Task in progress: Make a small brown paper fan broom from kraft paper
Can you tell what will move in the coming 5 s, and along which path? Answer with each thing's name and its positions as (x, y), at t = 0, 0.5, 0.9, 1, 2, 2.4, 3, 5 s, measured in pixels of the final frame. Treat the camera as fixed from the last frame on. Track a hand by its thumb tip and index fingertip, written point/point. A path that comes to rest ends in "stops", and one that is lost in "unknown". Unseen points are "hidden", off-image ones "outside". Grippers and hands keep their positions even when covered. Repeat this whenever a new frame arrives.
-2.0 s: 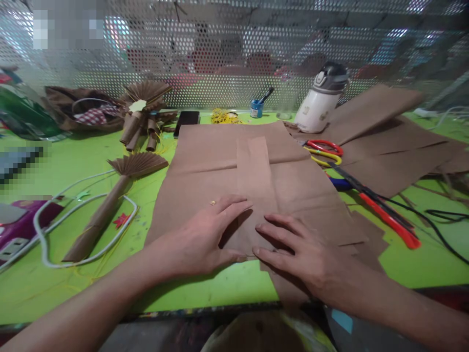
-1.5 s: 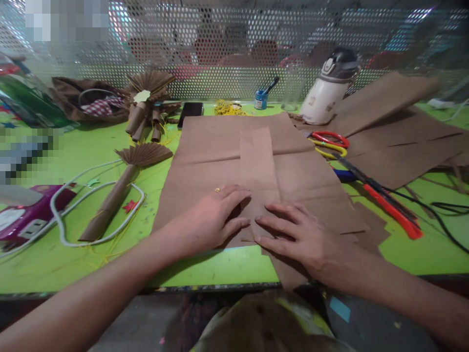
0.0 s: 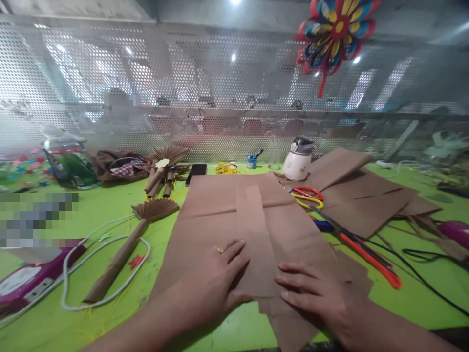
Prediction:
long kraft paper strip: (254, 233) (255, 232) (254, 231) (255, 231) (264, 218) (270, 219) (263, 220) hidden
red utility knife: (366, 255) (366, 255) (366, 255) (366, 255) (366, 255) (366, 255) (366, 255) (336, 184)
left hand: (253, 299)/(252, 260) (254, 301)/(253, 260) (254, 288)/(253, 260) (251, 281)/(251, 260) (236, 236)/(249, 236) (232, 234)/(241, 229) (233, 232)/(244, 231) unknown
right hand: (309, 312)/(283, 301) (280, 255)/(269, 254) (286, 256)/(270, 253) (284, 251)/(271, 252) (263, 231)/(267, 205) (267, 232)/(268, 209) (273, 237)/(273, 217) (317, 192)/(320, 196)

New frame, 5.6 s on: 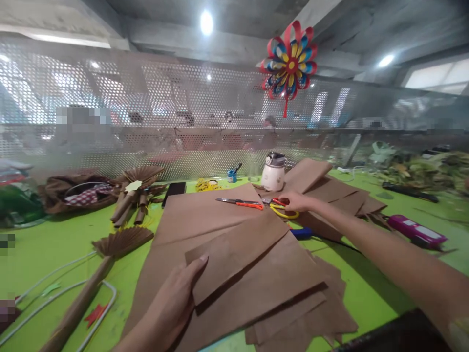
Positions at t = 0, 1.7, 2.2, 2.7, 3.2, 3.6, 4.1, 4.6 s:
long kraft paper strip: (238, 251) (228, 251) (212, 255) (217, 252) (216, 252) (217, 249) (219, 247) (221, 244)
scissors with red and yellow handles: (278, 206) (279, 319) (263, 321) (267, 323) (265, 328) (260, 329) (265, 328) (268, 323)
left hand: (212, 257)/(215, 264) (198, 255)/(209, 243) stops
right hand: (279, 207)/(277, 202) (265, 306)/(261, 300) (264, 306)/(263, 301) (265, 309)/(265, 300) (265, 309)/(264, 299) (264, 309)/(264, 304) (262, 307)/(264, 307) (262, 307)/(272, 319)

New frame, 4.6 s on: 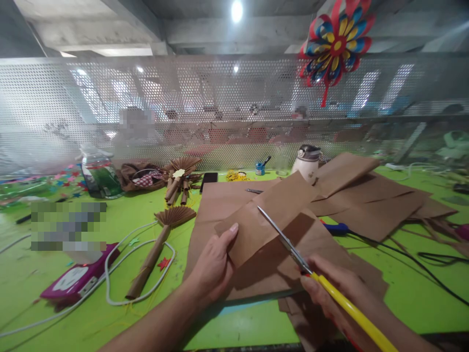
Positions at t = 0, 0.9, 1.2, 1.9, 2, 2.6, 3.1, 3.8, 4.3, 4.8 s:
long kraft paper strip: (267, 216) (269, 223) (269, 224) (271, 221) (273, 220) (280, 220) (310, 240) stops
small kraft paper square: hidden hidden hidden hidden hidden hidden (250, 240) (253, 241) (250, 240) (263, 256)
scissors with red and yellow handles: (313, 275) (311, 272) (311, 272) (309, 272) (309, 270) (308, 267) (306, 262) (332, 248) (303, 217) (293, 219)
left hand: (239, 228)/(246, 218) (244, 232)/(256, 226) (244, 231)/(255, 226) (245, 233)/(254, 226) (246, 233)/(255, 226) (246, 233)/(255, 228) (248, 236)/(257, 234) (246, 234)/(248, 233) (249, 239)/(250, 240) (259, 255)/(259, 254)
right hand: (298, 275)/(305, 289) (296, 269)/(297, 286) (295, 269)/(292, 278) (295, 269)/(292, 278) (295, 268)/(293, 278) (289, 261)/(299, 279) (287, 247)/(287, 269) (314, 246)/(314, 255) (301, 218)/(294, 208) (286, 223)/(281, 213)

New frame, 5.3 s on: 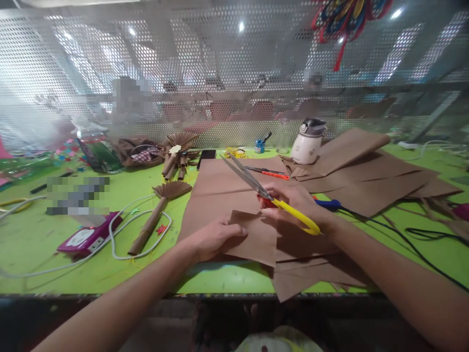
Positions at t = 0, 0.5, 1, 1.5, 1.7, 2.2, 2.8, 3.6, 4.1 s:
small kraft paper square: (251, 238) (259, 203) (249, 199) (261, 210) (262, 202) (269, 210) (251, 195) (240, 187) (245, 198)
scissors with red and yellow handles: (274, 200) (288, 191) (285, 192) (290, 191) (295, 188) (309, 179) (325, 171) (306, 184) (296, 193)
left hand: (251, 236)/(260, 232) (254, 189)/(258, 186) (248, 194)/(256, 194) (255, 202)/(257, 201) (259, 202)/(263, 199) (268, 216)/(275, 219) (256, 207)/(259, 208) (240, 202)/(242, 197) (234, 205)/(227, 199)
right hand: (265, 214)/(260, 201) (274, 202)/(273, 185) (271, 197)/(271, 184) (273, 195)/(276, 179) (277, 189)/(282, 174) (295, 171)/(298, 169) (310, 164)/(315, 161) (292, 184)/(292, 175) (290, 189)/(282, 193)

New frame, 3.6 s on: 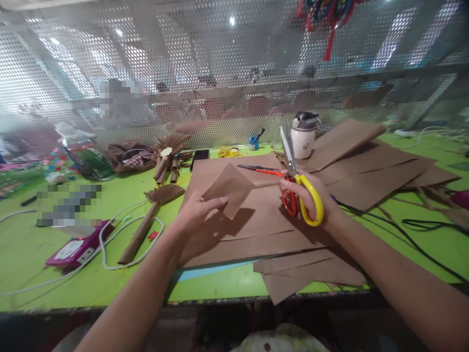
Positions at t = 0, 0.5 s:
small kraft paper square: (229, 190) (235, 200)
scissors with red and yellow handles: (298, 182) (287, 192)
left hand: (230, 205)/(233, 200) (224, 209)/(217, 203)
right hand: (282, 183)/(283, 174) (280, 189)/(273, 193)

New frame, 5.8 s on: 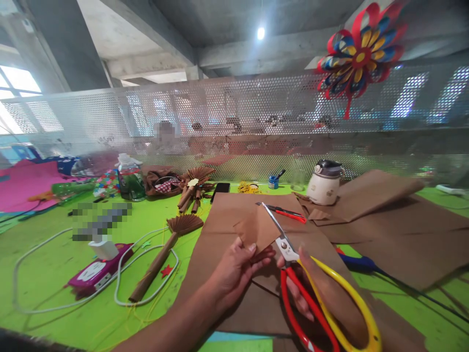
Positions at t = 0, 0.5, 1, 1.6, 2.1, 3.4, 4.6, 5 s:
long kraft paper strip: hidden hidden (284, 282) (284, 282) (284, 282) (286, 282) (286, 296) (281, 307)
small kraft paper square: (259, 230) (261, 234) (259, 230) (259, 231) (248, 226) (242, 227) hidden hidden
scissors with red and yellow handles: (303, 270) (314, 257) (322, 247) (318, 240) (332, 238) (315, 247) stops
left hand: (259, 246)/(261, 237) (262, 248)/(264, 236) (258, 246)/(255, 243) (258, 240)/(256, 234) (243, 230)/(240, 231) (233, 227)/(229, 230) (257, 250)/(257, 253) (262, 244)/(264, 248)

